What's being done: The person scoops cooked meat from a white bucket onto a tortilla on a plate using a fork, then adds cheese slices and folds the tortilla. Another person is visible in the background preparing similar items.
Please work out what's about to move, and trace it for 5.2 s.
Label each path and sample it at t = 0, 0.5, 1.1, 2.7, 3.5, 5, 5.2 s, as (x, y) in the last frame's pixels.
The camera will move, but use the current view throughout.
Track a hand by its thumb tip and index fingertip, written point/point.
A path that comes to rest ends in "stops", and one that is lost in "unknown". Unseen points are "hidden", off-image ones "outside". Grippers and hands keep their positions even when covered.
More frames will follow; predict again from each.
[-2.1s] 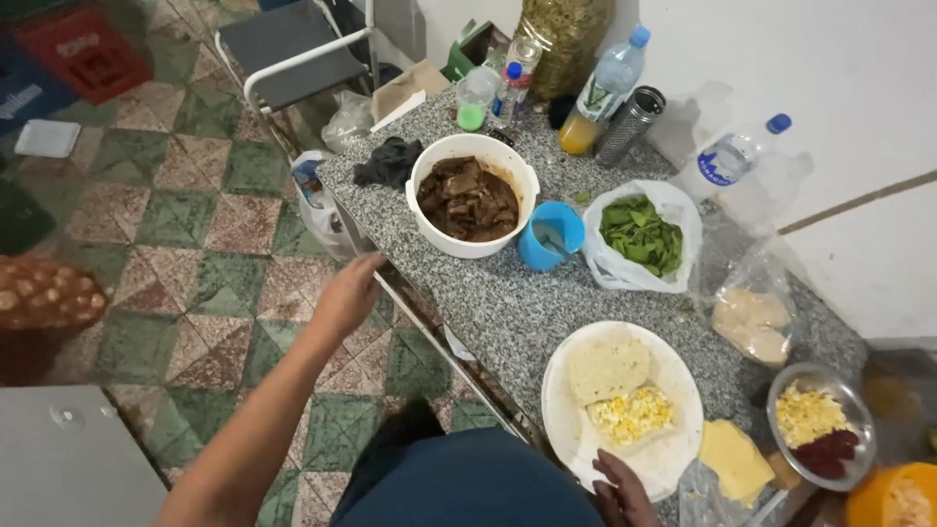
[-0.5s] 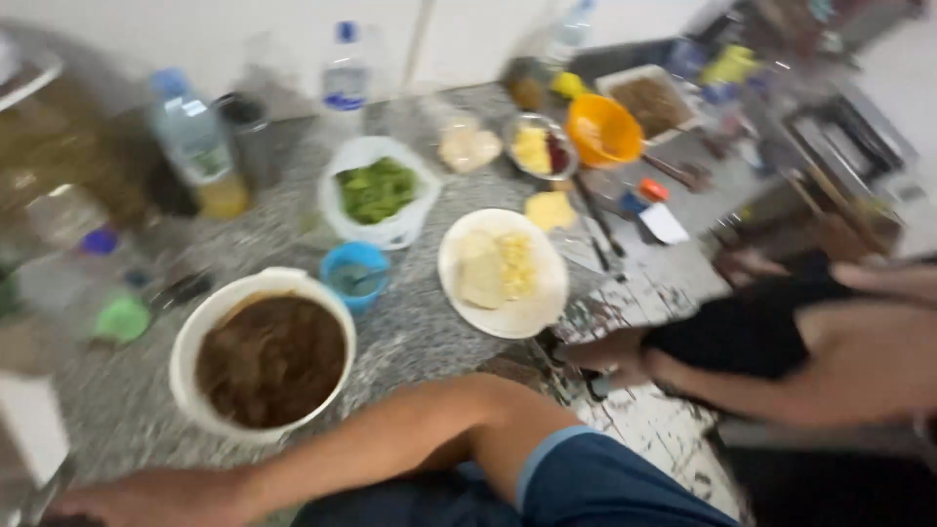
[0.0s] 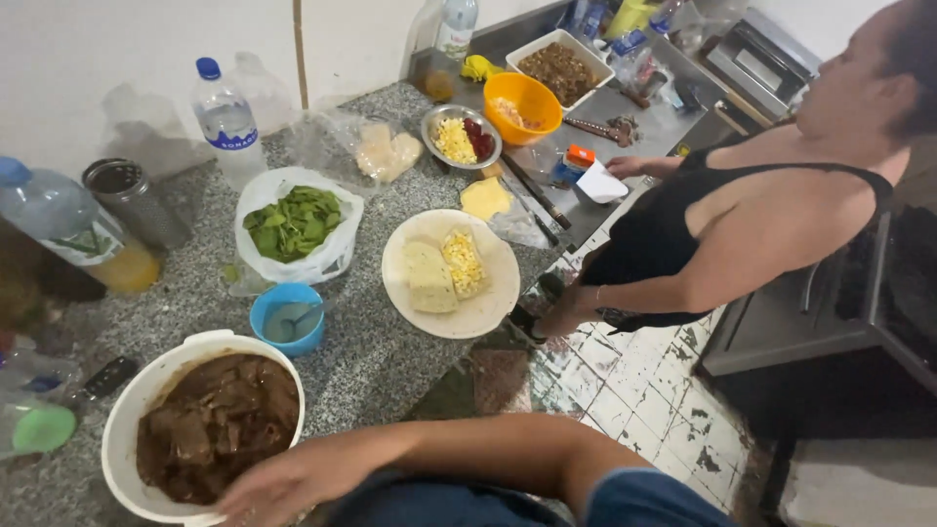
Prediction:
metal fork with a dark handle: hidden hidden hidden hidden (212, 399) (219, 424) (241, 410)
right hand: (266, 525)/(219, 515) (506, 412)/(493, 401) (521, 327)/(507, 314) (454, 202)/(445, 194) (218, 404)/(204, 400) (244, 429)/(239, 423) (257, 408)/(251, 404)

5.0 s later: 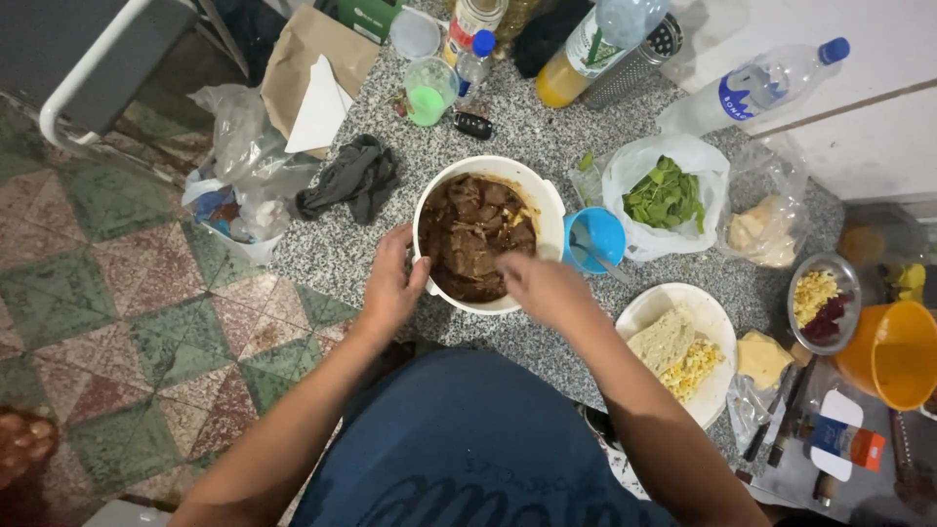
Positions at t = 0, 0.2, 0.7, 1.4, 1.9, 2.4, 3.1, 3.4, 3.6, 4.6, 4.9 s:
metal fork with a dark handle: (493, 258) (507, 265) (490, 290) (512, 251) (522, 247) (556, 261) (734, 409) (726, 396) (720, 393) (732, 397) (750, 408)
slice of cooked meat: hidden hidden hidden hidden hidden (530, 217) (725, 355) (704, 344) (694, 339) (691, 351) (697, 354)
left hand: (424, 259)/(418, 228) (425, 259)/(418, 229) (426, 257)/(419, 228) (426, 259)/(419, 229) (427, 259)/(419, 232) (425, 258)/(417, 232) (509, 339)/(521, 316) (608, 372)/(626, 359) (630, 377)/(648, 365) (699, 369)/(697, 358) (711, 368)/(702, 357)
right hand: (503, 284)/(495, 270) (518, 282)/(510, 268) (503, 316)/(496, 302) (518, 257)/(511, 242) (542, 275)/(531, 253) (574, 295)/(568, 272) (716, 443)/(718, 444) (728, 430)/(733, 411) (724, 422)/(726, 403) (739, 424)/(740, 407) (755, 438)/(754, 419)

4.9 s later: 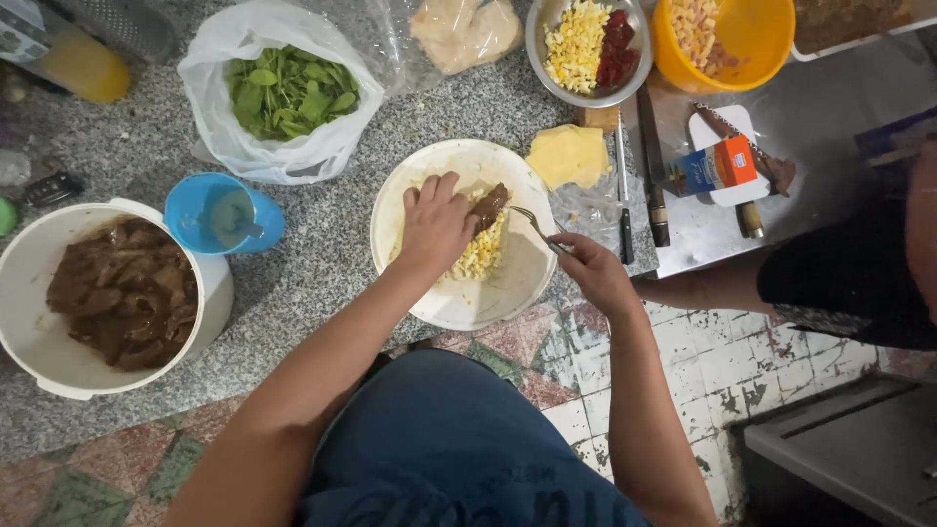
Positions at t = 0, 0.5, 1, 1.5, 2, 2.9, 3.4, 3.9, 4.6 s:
metal fork with a dark handle: (540, 231) (520, 240) (527, 234) (530, 236) (443, 245) (143, 300) (227, 283) (468, 299) (528, 245)
slice of cooked meat: hidden hidden hidden hidden hidden (47, 342) (106, 288) (401, 262) (490, 222)
left hand: (474, 223)/(460, 217) (475, 217)/(464, 215) (478, 209)/(471, 207) (464, 224)/(471, 220) (289, 324)/(290, 304) (30, 399)/outside outside (159, 367)/(151, 350) (482, 238)/(481, 214)
right hand: (561, 259)/(555, 238) (539, 267)/(528, 248) (539, 255)/(532, 237) (546, 257)/(535, 236) (470, 274)/(460, 253) (152, 303)/(176, 288) (258, 294)/(245, 281) (489, 330)/(485, 312) (544, 270)/(540, 254)

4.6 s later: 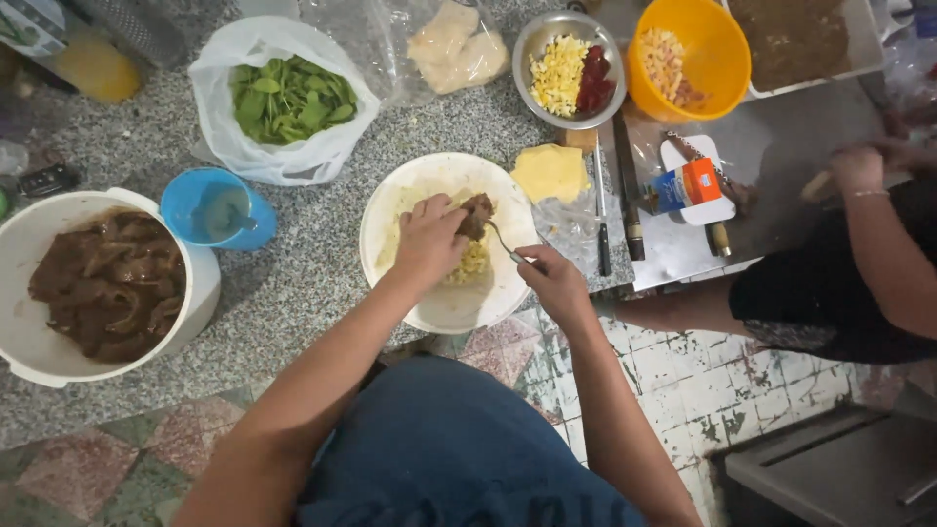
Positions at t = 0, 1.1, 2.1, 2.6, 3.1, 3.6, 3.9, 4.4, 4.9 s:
metal fork with a dark handle: (507, 246) (536, 251) (536, 252) (497, 269) (208, 328) (87, 366) (129, 317) (326, 294) (467, 287)
slice of cooked meat: hidden hidden hidden hidden hidden (47, 347) (77, 322) (282, 256) (460, 241)
left hand: (463, 240)/(463, 217) (472, 240)/(458, 241) (467, 226)/(463, 224) (319, 316)/(317, 302) (56, 397)/(30, 385) (50, 386)/(4, 374) (20, 387)/outside (141, 328)/(136, 308) (456, 252)/(455, 237)
right hand: (522, 269)/(518, 255) (548, 276)/(545, 260) (546, 275)/(545, 258) (513, 287)/(510, 267) (213, 339)/(207, 316) (77, 377)/(102, 360) (152, 314)/(153, 305) (350, 315)/(348, 297) (478, 321)/(476, 304)

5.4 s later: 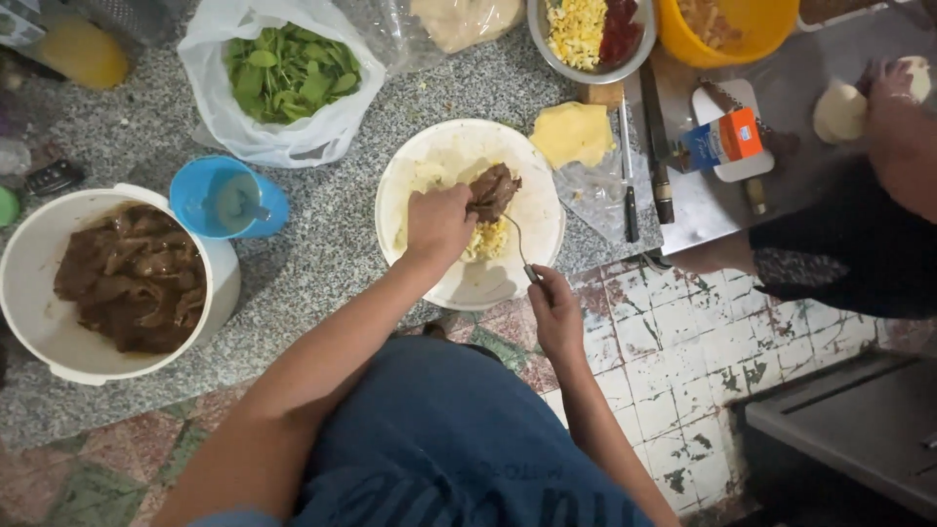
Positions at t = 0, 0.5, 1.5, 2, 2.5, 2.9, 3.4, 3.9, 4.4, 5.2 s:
metal fork with a dark handle: (523, 258) (520, 249) (541, 250) (442, 260) (272, 308) (302, 320) (341, 325) (346, 330) (346, 335) (335, 333)
pale flat slice of bread: (422, 187) (414, 179) (406, 193) stops
left hand: (475, 215)/(468, 205) (471, 222)/(464, 185) (460, 231)/(483, 207) (350, 292)/(353, 265) (62, 312)/(60, 308) (141, 306)/(140, 311) (122, 271)/(131, 268) (64, 273)/(68, 270) (192, 265)/(205, 265) (101, 282)/(104, 278)
right hand: (533, 287)/(536, 265) (532, 278)/(533, 256) (554, 273)/(554, 252) (481, 292)/(473, 276) (320, 311)/(318, 295) (336, 327)/(334, 316) (371, 332)/(364, 320) (377, 338)/(370, 325) stops

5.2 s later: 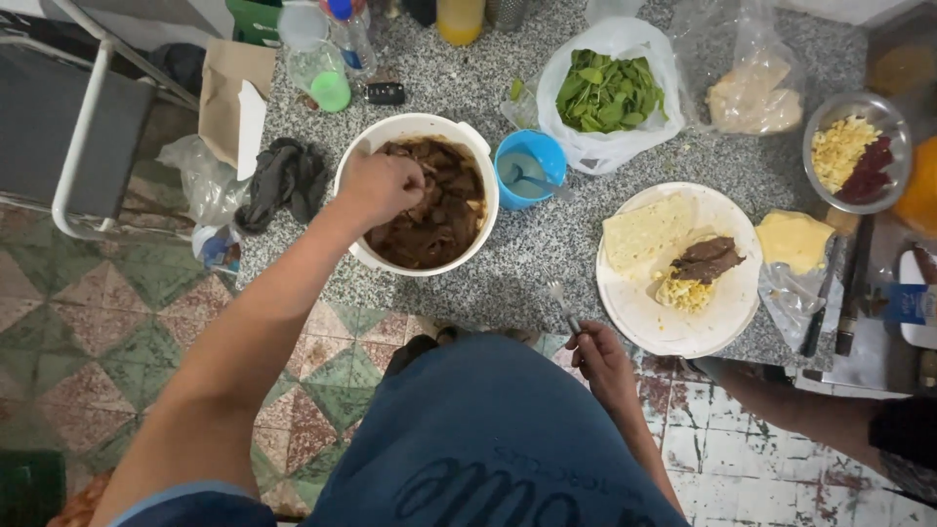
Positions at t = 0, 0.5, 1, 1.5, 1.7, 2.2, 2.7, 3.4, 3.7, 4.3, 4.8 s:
metal fork with a dark handle: (568, 316) (552, 293) (552, 289) stops
small piece of cooked meat: (422, 196) (437, 206) (587, 278) (691, 295) (677, 258) (679, 284) (693, 287) stops
torn scrap of cooked meat: hidden hidden hidden hidden (744, 306) (723, 284) (722, 290) (716, 287) (711, 293) stops
left hand: (423, 192)/(419, 189) (438, 204)/(434, 193) (584, 272)/(587, 259) (700, 280)/(682, 286) (707, 254)/(703, 252) (696, 282)/(698, 277) (709, 283)/(707, 270) (691, 289)/(702, 279) (608, 309)/(623, 296) (405, 247)/(404, 233) (452, 186)/(455, 190)
right hand: (588, 338)/(580, 324) (570, 310)/(567, 299) (581, 281)/(601, 260) (701, 291)/(705, 289) (761, 305)/(757, 300) (727, 281)/(732, 275) (725, 287)/(730, 281) (738, 289)/(733, 281) (749, 300)/(756, 287) (726, 303)/(730, 292) (613, 304)/(612, 290)

